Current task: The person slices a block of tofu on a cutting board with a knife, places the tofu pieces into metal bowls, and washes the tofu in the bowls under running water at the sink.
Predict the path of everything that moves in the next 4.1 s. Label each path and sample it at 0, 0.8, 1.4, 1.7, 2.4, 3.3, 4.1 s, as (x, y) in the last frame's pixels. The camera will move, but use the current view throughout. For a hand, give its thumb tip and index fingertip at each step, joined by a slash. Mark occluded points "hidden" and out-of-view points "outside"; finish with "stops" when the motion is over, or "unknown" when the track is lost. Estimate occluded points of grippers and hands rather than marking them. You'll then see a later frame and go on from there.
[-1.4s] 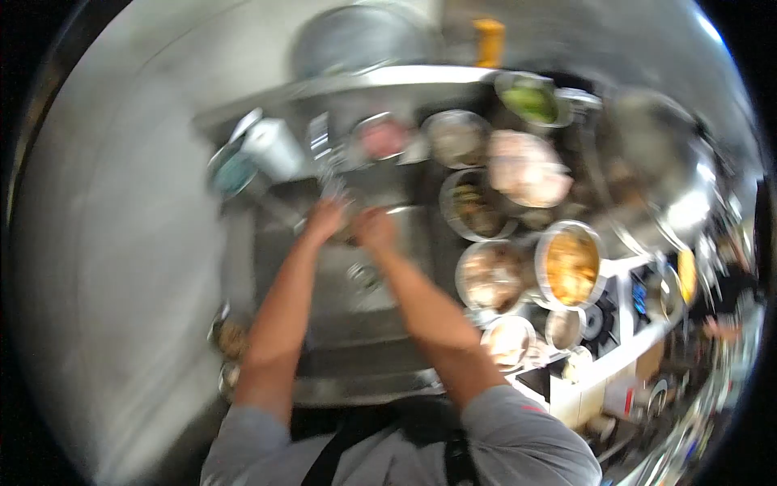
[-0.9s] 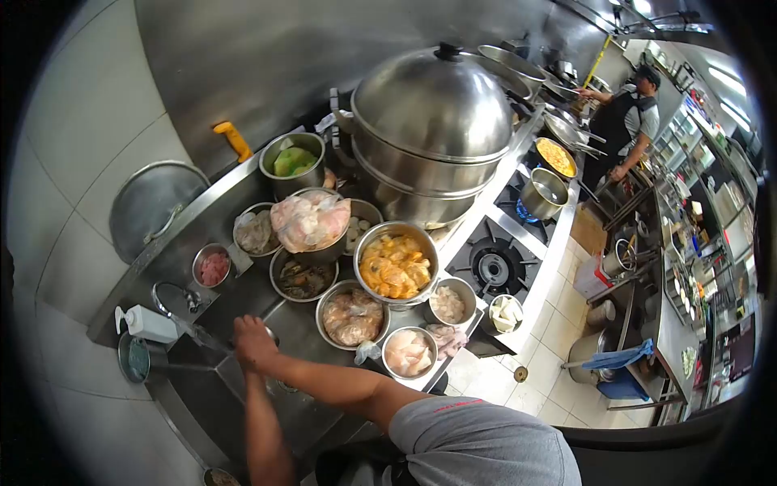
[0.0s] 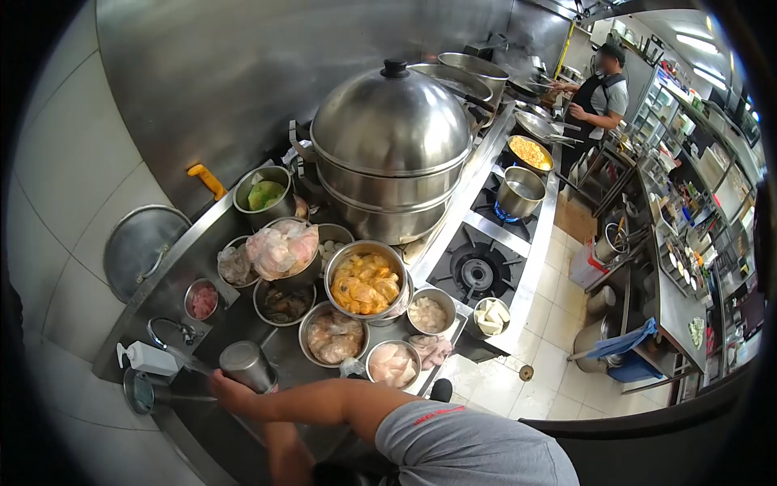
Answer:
deep metal bowl with a few tofu pieces: (246, 367) (267, 399) (343, 412) (448, 377) (551, 330) (570, 291) (576, 281)
left hand: (275, 377)/(272, 371) (271, 394)/(270, 390) (192, 338)/(196, 345) (199, 331)/(197, 337) (195, 349)/(190, 348) (207, 408)/(181, 414) (522, 328)/(516, 287)
right hand: (228, 396)/(222, 382) (278, 386)/(288, 389) (351, 399)/(363, 400) (463, 373)/(480, 375) (571, 333)/(576, 341) (582, 297)/(586, 301) (586, 288)/(589, 291)

